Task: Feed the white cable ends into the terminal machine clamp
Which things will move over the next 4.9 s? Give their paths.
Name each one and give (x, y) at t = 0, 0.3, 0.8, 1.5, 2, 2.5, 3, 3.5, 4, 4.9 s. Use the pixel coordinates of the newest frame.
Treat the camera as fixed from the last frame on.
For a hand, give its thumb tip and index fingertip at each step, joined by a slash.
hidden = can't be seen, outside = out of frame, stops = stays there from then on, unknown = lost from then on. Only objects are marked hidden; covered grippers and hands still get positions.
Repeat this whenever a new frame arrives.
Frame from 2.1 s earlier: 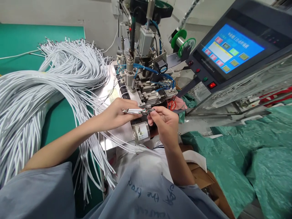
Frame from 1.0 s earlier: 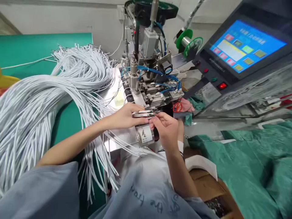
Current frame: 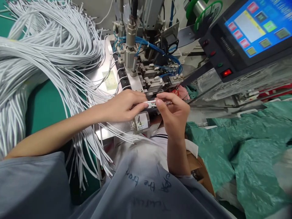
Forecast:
left hand: (147, 104)/(137, 113) (148, 105)/(135, 114) (149, 103)/(136, 112) (149, 102)/(139, 116) (149, 103)/(140, 119) (150, 103)/(138, 114) (151, 108)/(142, 111) (151, 109)/(141, 113) (151, 111)/(144, 109) (154, 107)/(149, 109)
right hand: (158, 100)/(158, 95) (157, 99)/(156, 96) (159, 97)/(159, 94) (158, 97)/(156, 99) (156, 97)/(155, 98) (161, 95)/(160, 95) (164, 101)/(166, 96) (162, 103)/(164, 95) (159, 110)/(166, 97) (159, 105)/(162, 95)

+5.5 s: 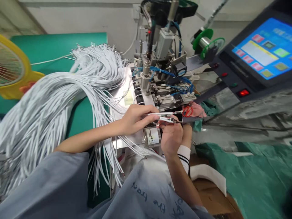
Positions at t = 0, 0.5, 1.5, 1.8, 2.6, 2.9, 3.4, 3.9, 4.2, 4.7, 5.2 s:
small bunch of white cables: (161, 116) (118, 42) (120, 56) hidden hidden hidden hidden hidden hidden hidden hidden
white cable: hidden hidden hidden hidden (123, 135) (143, 132) (156, 128) (154, 127) (154, 126) stops
left hand: (157, 119)/(157, 119) (135, 39)/(127, 49) (126, 60)/(123, 55) (107, 54)/(98, 42) (121, 130)/(124, 131) (144, 133)/(143, 132) (155, 129)/(158, 130) (152, 128)/(157, 129) (152, 126)/(156, 128) (151, 126)/(154, 127) (148, 123)/(149, 124)
right hand: (176, 121)/(166, 117) (147, 129)/(143, 127) (148, 131)/(143, 129) (148, 131)/(143, 129) (159, 138)/(154, 136) (172, 137)/(169, 133) (161, 127)/(161, 121) (157, 126)/(155, 126) (156, 125)/(155, 127) (156, 124)/(156, 128) (156, 123)/(159, 131)

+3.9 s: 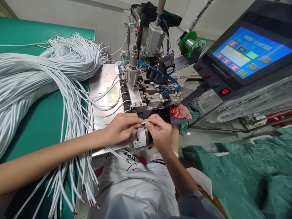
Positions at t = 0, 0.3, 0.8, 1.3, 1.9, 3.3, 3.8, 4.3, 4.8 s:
white cable: (142, 123) (142, 122) (141, 120) (140, 120) (140, 117) stops
left hand: (140, 124)/(145, 127) (139, 123)/(145, 125) (139, 122)/(142, 124) (135, 119)/(137, 121) (135, 121)/(136, 122) (131, 121)/(138, 118) stops
right hand: (146, 122)/(143, 122) (145, 121)/(143, 124) (144, 120)/(144, 125) (144, 119)/(147, 129) (147, 116)/(145, 120) (142, 116)/(143, 120) stops

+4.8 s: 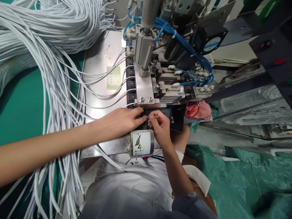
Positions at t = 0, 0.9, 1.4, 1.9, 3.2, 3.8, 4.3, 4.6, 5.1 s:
white cable: (145, 117) (144, 118) (139, 118) (131, 103) (130, 91) stops
white cable: (113, 163) (113, 163) (113, 163) (113, 163) (149, 127) (149, 126) (150, 129) (149, 127) (145, 118)
left hand: (135, 119)/(143, 117) (132, 120)/(143, 117) (121, 120)/(122, 124) (119, 110)/(121, 111) (142, 127)/(148, 132) (140, 126)/(146, 130) (145, 130)/(147, 134) (142, 127)/(144, 129) (132, 120)/(137, 121)
right hand: (150, 115)/(149, 119) (150, 113)/(150, 122) (149, 113)/(150, 122) (128, 160)/(127, 160) (153, 129)/(148, 128) (153, 127)/(150, 132) (153, 126)/(148, 132) (152, 127)/(151, 137) (154, 116)/(151, 122)

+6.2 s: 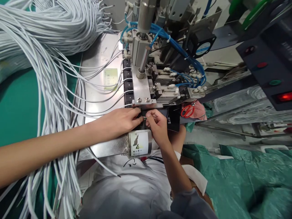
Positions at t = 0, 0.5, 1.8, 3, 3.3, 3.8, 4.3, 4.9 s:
white cable: (143, 118) (139, 119) (125, 90) stops
white cable: (107, 169) (107, 169) (151, 135) (145, 126) (142, 120) (143, 119) (143, 118) (133, 113)
left hand: (134, 120)/(140, 119) (122, 121)/(122, 125) (144, 133)/(152, 135) (142, 128)/(139, 131) (131, 121)/(131, 125) (132, 122)/(141, 119) (131, 122)/(140, 118) (120, 119)/(122, 119)
right hand: (147, 114)/(147, 118) (147, 113)/(148, 121) (155, 135)/(150, 130) (151, 122)/(146, 127) (150, 117)/(148, 122) (148, 114)/(147, 120) (146, 114)/(147, 121) (158, 129)/(153, 135)

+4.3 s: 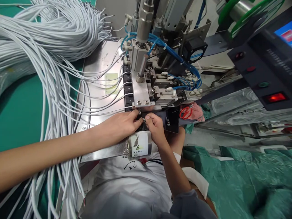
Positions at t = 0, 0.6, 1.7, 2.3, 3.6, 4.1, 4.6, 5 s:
white cable: (143, 120) (134, 114) (128, 94) stops
white cable: hidden hidden hidden (148, 127) (144, 119) (143, 119) (143, 119) (138, 121)
left hand: (131, 124)/(140, 120) (120, 121)/(122, 121) (148, 158)/(141, 156) (142, 127)/(145, 131) (135, 123)/(134, 125) (130, 123)/(141, 119) (130, 123)/(141, 119) (122, 126)/(121, 129)
right hand: (146, 116)/(147, 122) (157, 130)/(152, 136) unknown

